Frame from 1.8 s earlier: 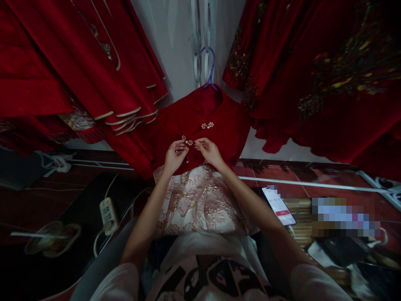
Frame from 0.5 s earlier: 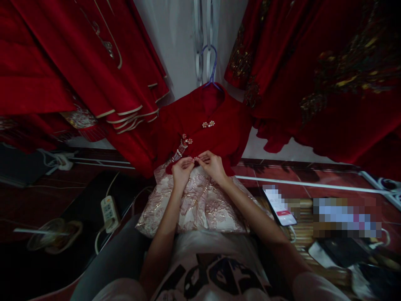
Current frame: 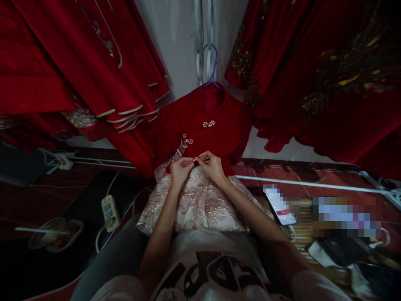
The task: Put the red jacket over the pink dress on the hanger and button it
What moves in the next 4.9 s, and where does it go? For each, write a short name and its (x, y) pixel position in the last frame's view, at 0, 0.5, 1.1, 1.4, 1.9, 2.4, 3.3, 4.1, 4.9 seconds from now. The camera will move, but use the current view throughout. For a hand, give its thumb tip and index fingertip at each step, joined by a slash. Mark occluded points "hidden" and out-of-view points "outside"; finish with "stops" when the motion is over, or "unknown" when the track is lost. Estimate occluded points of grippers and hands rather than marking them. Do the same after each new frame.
left hand: (194, 163)/(193, 160) (179, 162)/(178, 159) (179, 163)/(178, 161) (179, 164)/(179, 162) (179, 164)/(179, 162) (179, 165)/(179, 162) (180, 165)/(180, 163) stops
right hand: (197, 158)/(199, 158) (251, 178)/(260, 169) (268, 198)/(274, 187) (268, 199)/(273, 187) (270, 201)/(276, 188) (271, 205)/(278, 190) (273, 205)/(279, 191) (273, 204)/(276, 191) (269, 189)/(281, 180)

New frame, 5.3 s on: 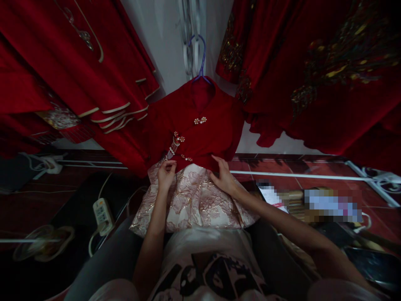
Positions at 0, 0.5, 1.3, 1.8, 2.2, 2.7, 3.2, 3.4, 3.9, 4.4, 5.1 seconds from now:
left hand: (175, 164)/(175, 163) (187, 156)/(184, 148) (190, 162)/(186, 157) (189, 161)/(187, 159) (189, 159)/(188, 158) (188, 160)/(187, 159) (190, 160)/(187, 160) (193, 161)/(191, 161) (195, 162)/(192, 154) (179, 140)/(181, 139) (182, 141)/(182, 140)
right hand: (211, 171)/(213, 156) (192, 152)/(190, 141) (193, 155)/(188, 150) (194, 155)/(189, 151) (196, 154)/(191, 152) (192, 158)/(187, 156) (193, 158)/(189, 154) (193, 159)/(189, 154) (193, 164)/(193, 152) (201, 162)/(199, 155) (201, 163)/(198, 156)

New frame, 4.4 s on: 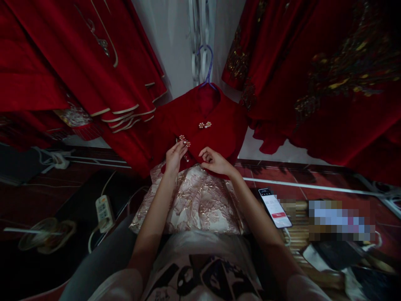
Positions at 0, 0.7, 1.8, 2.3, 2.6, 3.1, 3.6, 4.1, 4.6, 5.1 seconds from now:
left hand: (183, 142)/(184, 141) (186, 144)/(185, 143) (192, 146)/(190, 147) (193, 147)/(191, 148) (193, 147)/(191, 148) (191, 147)/(191, 148) (188, 143)/(192, 142) (205, 130)/(206, 126) (210, 125)/(209, 125) (193, 117)/(193, 105)

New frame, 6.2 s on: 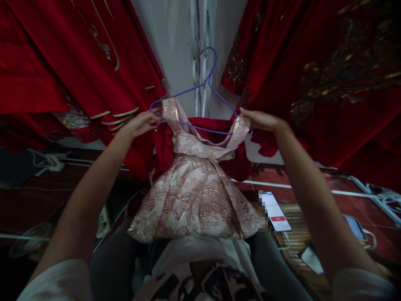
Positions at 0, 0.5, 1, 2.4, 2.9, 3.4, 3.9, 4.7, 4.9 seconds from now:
red jacket with flower buttons: (204, 128) (204, 128) (204, 128) (204, 128) (204, 128) (204, 128) (204, 128) (204, 128) (162, 155)
left hand: (161, 118)/(164, 110) (177, 111)/(178, 110) (165, 136)/(164, 138) (207, 145)/(209, 146) (194, 123)/(196, 123) (158, 125)/(160, 126) (157, 122)/(159, 124) (159, 123)/(163, 123) (168, 141)/(166, 138)
right hand: (238, 110)/(237, 125) (246, 115)/(243, 115) (252, 128)/(251, 130) (260, 123)/(255, 123) (238, 109)/(236, 109) (240, 108)/(238, 107) stops

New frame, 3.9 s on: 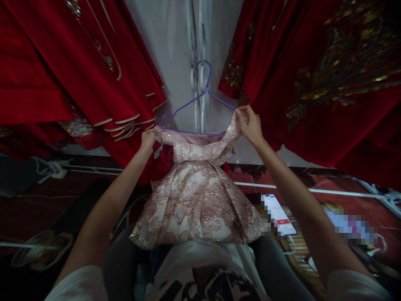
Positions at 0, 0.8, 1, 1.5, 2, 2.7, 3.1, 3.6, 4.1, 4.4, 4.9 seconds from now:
red jacket with flower buttons: (163, 161) (163, 161) (163, 160) (182, 122) (183, 127) (191, 130) (196, 126) (199, 125) (197, 131) (197, 137) (197, 138)
pink brocade dress: (197, 188) (196, 187) (196, 187) (194, 186) (196, 205) stops
left hand: (158, 128)/(159, 130) (160, 129)/(163, 128) (169, 146)/(166, 143) (167, 93)/(165, 95) (176, 115)/(175, 114) (172, 116)/(173, 119) (174, 117)/(173, 114) (178, 121)/(176, 121) (197, 136)/(197, 131) (196, 141)/(195, 133) (194, 140)/(194, 137)
right hand: (239, 112)/(236, 111) (237, 112)/(235, 113) (238, 111)/(235, 113) (237, 112)/(234, 114) (217, 106)/(219, 111) (213, 127)/(214, 124) (251, 115)/(245, 108) (250, 134)/(250, 121) (203, 121)/(202, 127) (199, 134)/(203, 133) (200, 135)/(202, 133)

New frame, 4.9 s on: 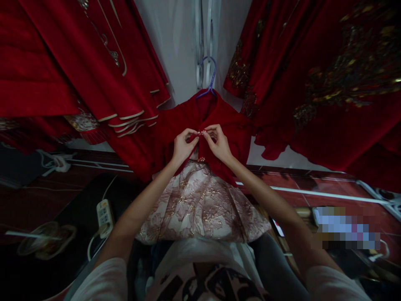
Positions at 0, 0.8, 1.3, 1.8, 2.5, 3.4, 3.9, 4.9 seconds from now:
left hand: (198, 138)/(198, 135) (204, 139)/(205, 137) (207, 139)/(207, 139) (206, 143)/(209, 143) (190, 152)/(186, 149) (188, 153)/(185, 146) (186, 150)/(184, 144) (186, 150)/(184, 143)
right hand: (205, 133)/(206, 131) (207, 136)/(206, 130) (208, 136)/(206, 128) (221, 152)/(226, 142) (203, 158)/(202, 153) (199, 159)/(197, 153) (190, 145)/(188, 143) (193, 147)/(189, 142)

